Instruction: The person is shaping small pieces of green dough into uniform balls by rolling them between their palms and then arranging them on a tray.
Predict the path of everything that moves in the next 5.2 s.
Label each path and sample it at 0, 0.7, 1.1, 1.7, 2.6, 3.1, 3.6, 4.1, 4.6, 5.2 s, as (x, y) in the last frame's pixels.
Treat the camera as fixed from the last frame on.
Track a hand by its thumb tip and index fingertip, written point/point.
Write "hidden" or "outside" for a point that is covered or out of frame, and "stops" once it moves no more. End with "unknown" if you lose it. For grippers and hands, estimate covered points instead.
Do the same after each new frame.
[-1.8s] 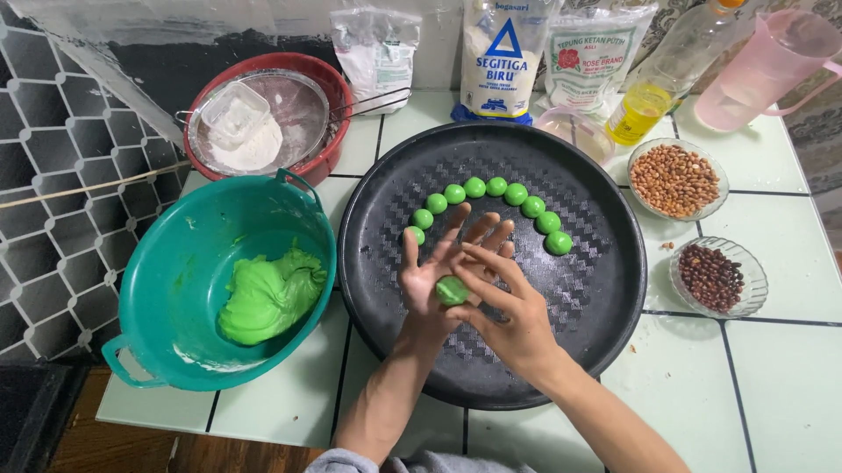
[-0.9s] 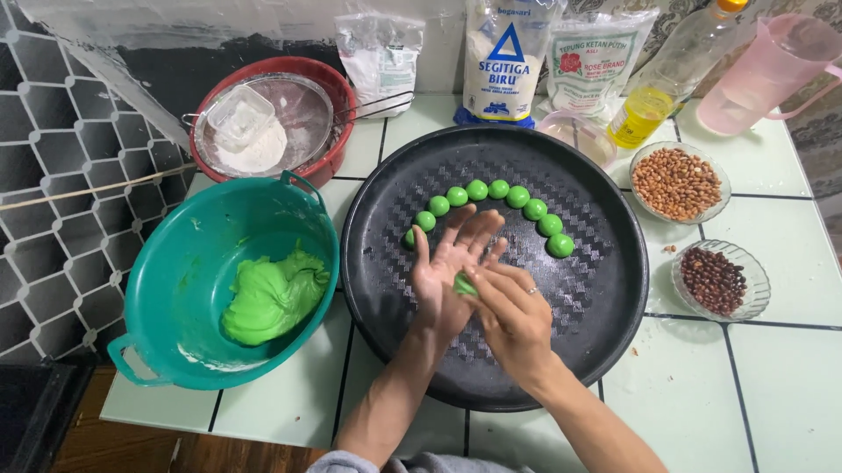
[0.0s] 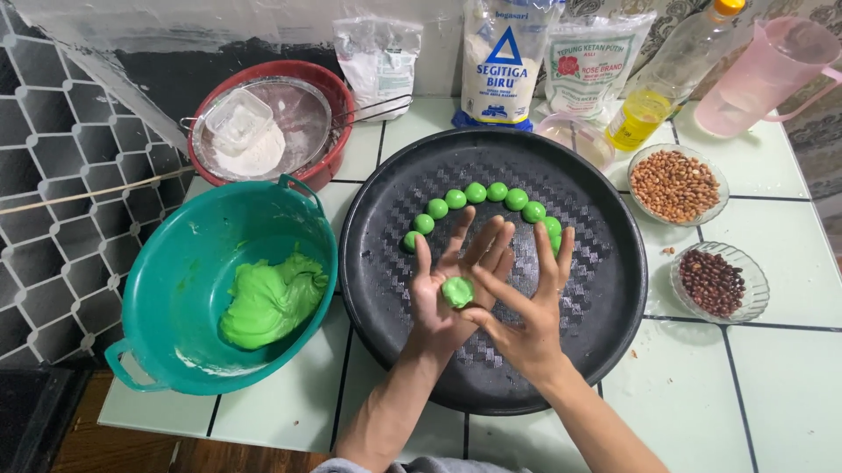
left hand: (412, 237)/(472, 210) (438, 231)/(486, 220) (441, 232)/(494, 223) (445, 235)/(520, 246) (431, 230)/(499, 230) (428, 231)/(494, 229) (417, 234)/(484, 224) (412, 238)/(468, 222) (421, 241)/(480, 228) (417, 241)/(466, 224)
right hand: (461, 309)/(475, 272) (463, 292)/(458, 262) (455, 299)/(458, 270) (475, 320)/(461, 292) (470, 298)/(471, 281) (466, 300)/(463, 279) (468, 302)/(475, 278) (468, 294)/(465, 276) (454, 314)/(451, 291) (462, 306)/(469, 287)

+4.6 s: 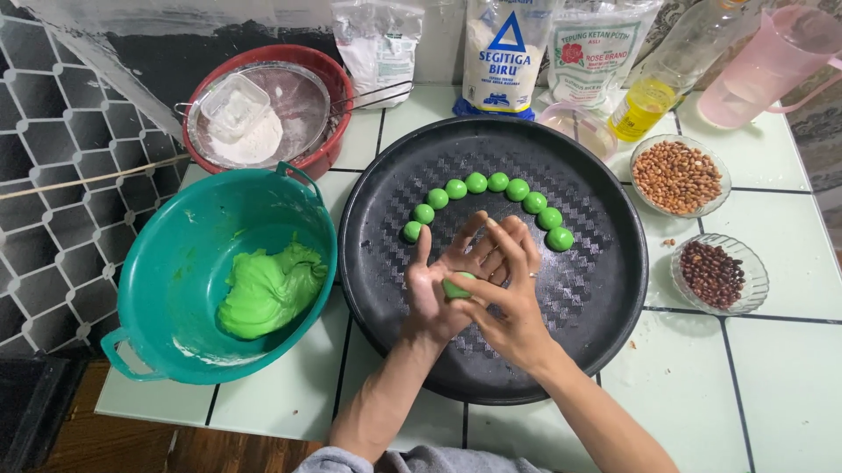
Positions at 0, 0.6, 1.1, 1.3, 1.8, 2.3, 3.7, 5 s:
right hand: (454, 302)/(451, 279) (462, 294)/(469, 275) (463, 282)/(468, 263) (461, 284)/(462, 268) (458, 297)/(453, 277) (455, 294)/(456, 267) (467, 281)/(465, 272) (453, 292)/(470, 244)

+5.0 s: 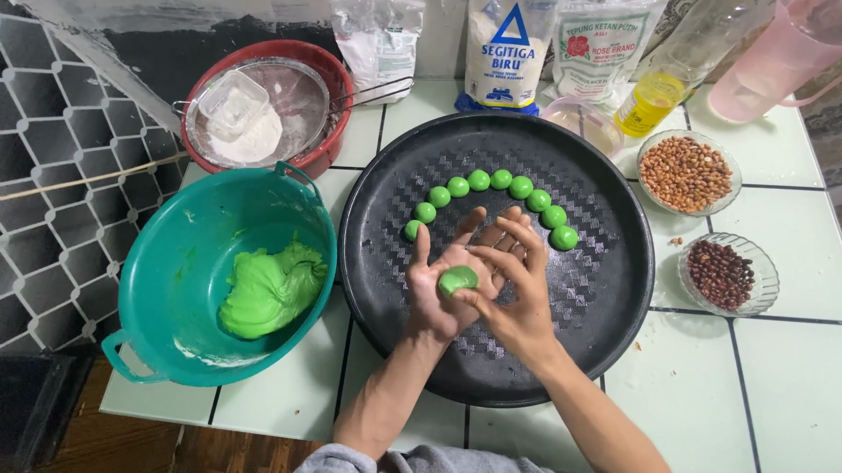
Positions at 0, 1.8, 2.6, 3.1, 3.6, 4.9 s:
small green dough ball: (457, 281) hidden hidden hidden hidden (489, 259)
left hand: (413, 222)/(481, 206) (458, 274)/(505, 196) (449, 264)/(499, 181) (435, 267)/(493, 192) (457, 220)/(489, 184) (390, 242)/(482, 186)
right hand: (453, 296)/(470, 247) (492, 235)/(530, 165) (501, 254)/(544, 163) (437, 313)/(478, 219) (400, 345)/(428, 259) (452, 263)/(513, 168)

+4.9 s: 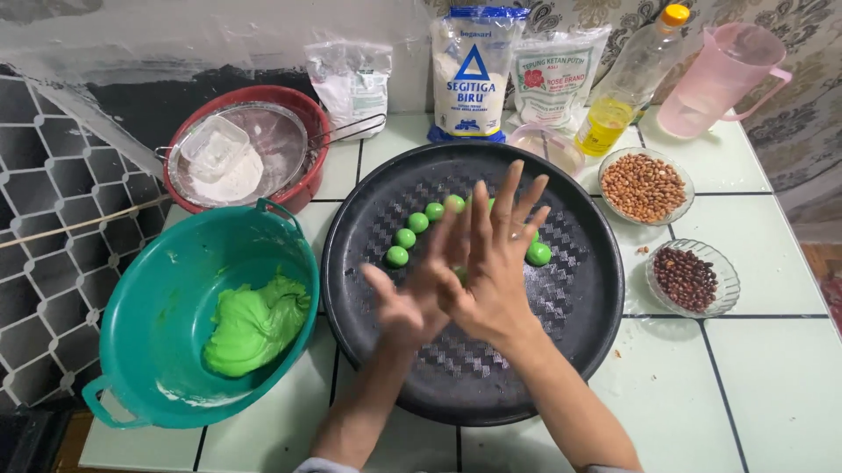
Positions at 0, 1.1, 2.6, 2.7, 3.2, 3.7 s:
small green dough ball: (460, 276) hidden (442, 272) hidden hidden hidden
left hand: (368, 266)/(451, 208) (475, 229)/(478, 207) (366, 231)/(434, 182) (372, 246)/(431, 201) (397, 296)/(440, 233) (388, 240)/(457, 206)
right hand: (426, 281)/(474, 191) (392, 347)/(412, 257) (409, 273)/(433, 204) (383, 318)/(398, 234) (407, 287)/(433, 200) (412, 261)/(451, 186)

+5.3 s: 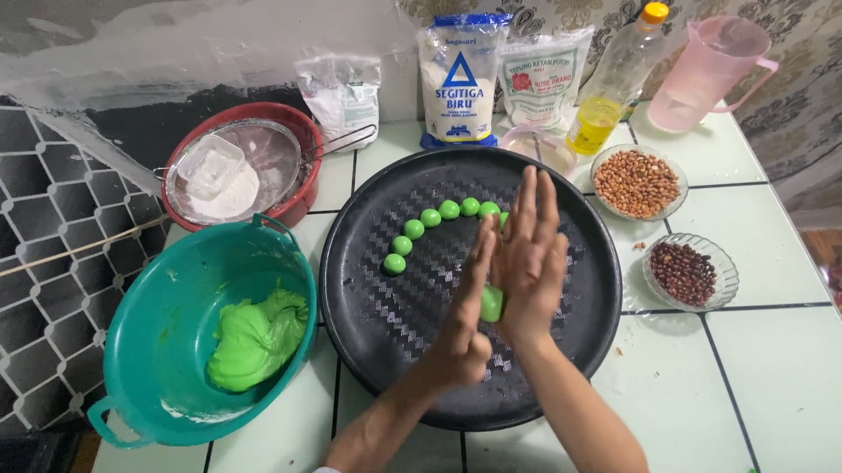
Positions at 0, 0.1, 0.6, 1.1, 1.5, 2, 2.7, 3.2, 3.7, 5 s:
small green dough ball: (489, 304) (478, 307) (466, 287) (437, 274) (428, 293) (420, 313) (441, 296) (455, 300) (446, 293) (420, 290)
left hand: (466, 348)/(481, 224) (431, 369)/(460, 219) (410, 252)/(474, 227) (377, 250)/(442, 220) (351, 261)/(415, 213) (342, 258)/(399, 207) (378, 349)/(413, 232) (383, 300)/(410, 214) (409, 247)/(441, 214) (393, 252)/(425, 220)
right hand: (559, 245)/(541, 184) (535, 247)/(505, 196) (508, 221)/(499, 175) (479, 268)/(472, 247) (442, 308)/(441, 286) (435, 331)/(436, 316) (472, 293)/(434, 287) (505, 268)/(447, 254) (500, 264)/(451, 232) (438, 296)/(437, 290)

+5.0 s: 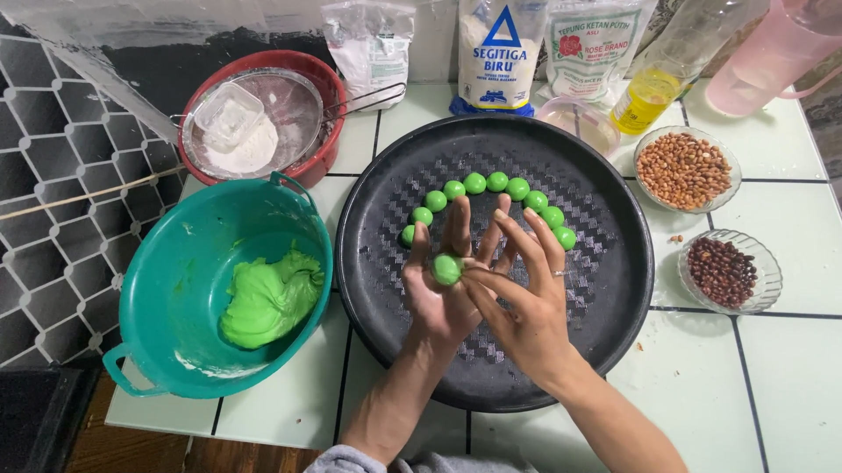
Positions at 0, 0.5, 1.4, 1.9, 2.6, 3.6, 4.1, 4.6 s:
small green dough ball: (446, 269) (453, 269) (489, 286) (497, 279) (497, 272) hidden hidden (449, 264)
left hand: (418, 226)/(457, 194) (427, 224)/(474, 201) (434, 286)/(480, 197) (428, 311)/(495, 198) (466, 264)/(500, 177) (385, 231)/(460, 149) (389, 215)/(476, 163) (372, 199)/(449, 136)
right hand: (465, 278)/(465, 273) (498, 267)/(500, 228) (481, 314)/(523, 218) (518, 259)/(555, 168) (509, 253)/(538, 167) (470, 236)/(513, 150) (424, 276)/(457, 190) (392, 320)/(411, 228)

